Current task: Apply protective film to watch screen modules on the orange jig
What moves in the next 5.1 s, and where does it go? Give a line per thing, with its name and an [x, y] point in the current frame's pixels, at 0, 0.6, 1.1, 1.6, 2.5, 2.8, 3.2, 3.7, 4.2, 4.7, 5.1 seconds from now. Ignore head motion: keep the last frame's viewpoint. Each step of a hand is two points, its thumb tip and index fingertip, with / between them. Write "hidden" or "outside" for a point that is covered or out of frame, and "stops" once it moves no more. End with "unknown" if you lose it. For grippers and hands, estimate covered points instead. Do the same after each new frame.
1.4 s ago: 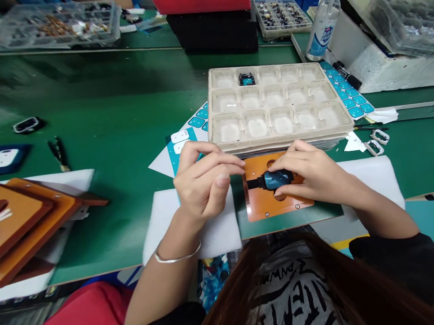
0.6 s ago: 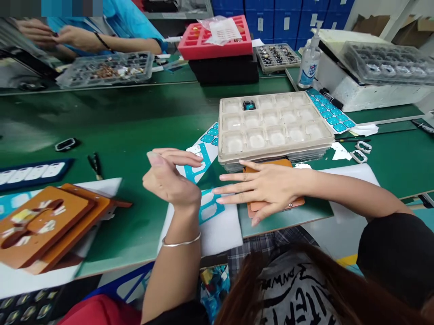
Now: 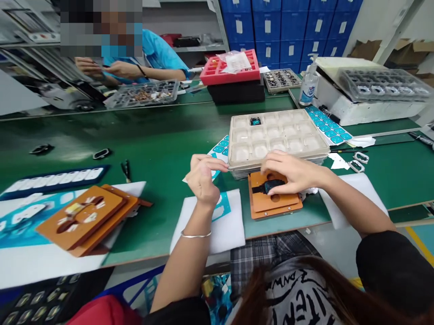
black watch case: [274, 186] [241, 178] [244, 186] [251, 193] [247, 179] [254, 182] [259, 191] [259, 195] [259, 197] [261, 199] [215, 147]
left hand: [205, 170]/[229, 174] [263, 215]/[253, 167] [263, 219]/[258, 167] [266, 219]/[268, 179] [247, 207]/[244, 183] [249, 206]/[257, 181] [255, 216]/[269, 189] [254, 223]/[255, 195] [255, 227]/[255, 193] [254, 239]/[259, 194] [215, 159]/[212, 159]
right hand: [266, 197]/[260, 182] [259, 184]/[257, 178] [257, 189]/[253, 188] [255, 195]/[261, 195] [298, 170]/[298, 177] [270, 179]/[259, 179] [266, 186]/[258, 182] [263, 194]/[261, 190] [262, 200]/[269, 196] [259, 206]/[275, 199] [261, 190]/[265, 178]

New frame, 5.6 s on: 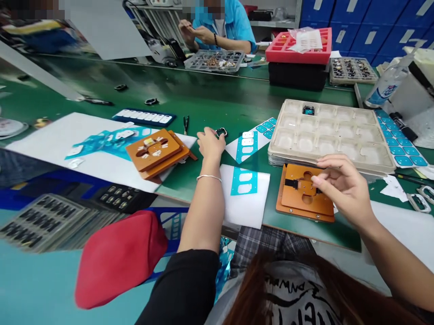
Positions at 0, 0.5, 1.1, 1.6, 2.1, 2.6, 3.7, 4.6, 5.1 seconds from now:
black watch case: [221, 133] [221, 109] stops
blue film strip with white plates: [247, 145] [249, 141] [250, 145] [301, 160] [311, 156] [302, 170] [249, 146] stops
thin black and white cover plate: hidden hidden hidden hidden [304, 163] [300, 170] [317, 172] [312, 176] [304, 185]
left hand: [224, 134]/[218, 130] [254, 146]/[239, 136] [254, 140]/[248, 138] [289, 168]/[298, 167] [289, 177]/[285, 157] [300, 179]/[294, 184] [243, 134]/[240, 131] [301, 195]/[303, 178] [302, 202]/[294, 189]
right hand: [312, 179]/[316, 170] [315, 178]/[316, 174] [313, 179]/[313, 180] [307, 179]/[304, 163] [312, 174]/[312, 170] [296, 189]/[301, 165] [318, 172]/[313, 162] [321, 177]/[318, 180] [309, 186]/[312, 181]

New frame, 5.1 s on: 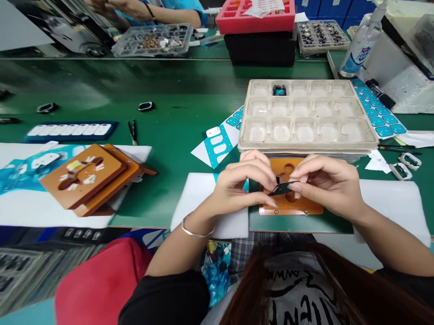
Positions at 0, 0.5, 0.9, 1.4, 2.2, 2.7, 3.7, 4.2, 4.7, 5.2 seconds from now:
black watch case: [279, 90] [279, 90] [279, 90] [279, 90] [279, 90] [279, 90] [279, 90] [289, 115] [300, 144] [313, 178]
thin black and white cover plate: [283, 188] [281, 199] [281, 201] [279, 202] [280, 201] [289, 182] [297, 184] [296, 184] stops
left hand: [283, 210]/[271, 195] [282, 228]/[262, 207] [278, 229]/[263, 203] [278, 238]/[258, 205] [277, 230]/[259, 215] [275, 175]/[268, 178] [289, 206]/[293, 189] [289, 204]/[293, 193] [292, 200]/[294, 191] [287, 206]/[290, 190]
right hand: [288, 188]/[291, 183] [284, 199]/[288, 189] [287, 202]/[288, 195] [286, 206]/[284, 197] [287, 202]/[288, 198] [292, 177]/[289, 178] [296, 104]/[287, 105] unknown

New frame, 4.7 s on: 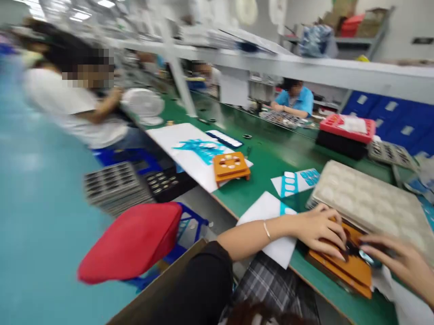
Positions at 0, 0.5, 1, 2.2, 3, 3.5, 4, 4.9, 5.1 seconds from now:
black watch case: [367, 221] [372, 251] [355, 240] hidden [364, 232] [357, 237] [358, 242] [343, 197] [339, 198]
thin black and white cover plate: [352, 246] [351, 244] hidden hidden [356, 234] [351, 240] [352, 247] hidden hidden
left hand: [343, 261]/[345, 256] [342, 260]/[346, 249] [342, 256]/[343, 228] [316, 200]/[320, 211] [349, 255]/[359, 222] [343, 269]/[364, 226] [345, 271]/[369, 233] [333, 203]/[330, 186] [331, 203]/[326, 187]

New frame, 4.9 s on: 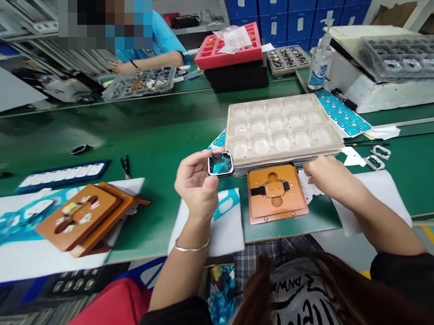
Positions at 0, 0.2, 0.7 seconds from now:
black watch case: [220, 163] [229, 160] [183, 155]
left hand: [217, 178]/[210, 154] [228, 170]/[216, 154] [186, 158]/[179, 156]
right hand: [317, 176]/[311, 179] [315, 177]/[309, 180] [314, 169]/[315, 164]

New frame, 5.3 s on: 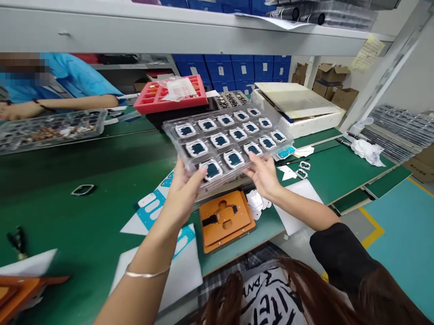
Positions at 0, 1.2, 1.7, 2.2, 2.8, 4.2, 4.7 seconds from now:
clear tray of white watch cases: [227, 140] [220, 153] stops
white watch frame: [302, 173] [303, 173] [288, 176] [286, 181] stops
white watch frame: [305, 165] [306, 165] [286, 170] [303, 166] [303, 166] [303, 166] hidden
right hand: [251, 153]/[262, 156] [296, 173]/[299, 169] [292, 167]/[285, 167] [282, 188]/[278, 176] [279, 155]/[285, 151] unknown

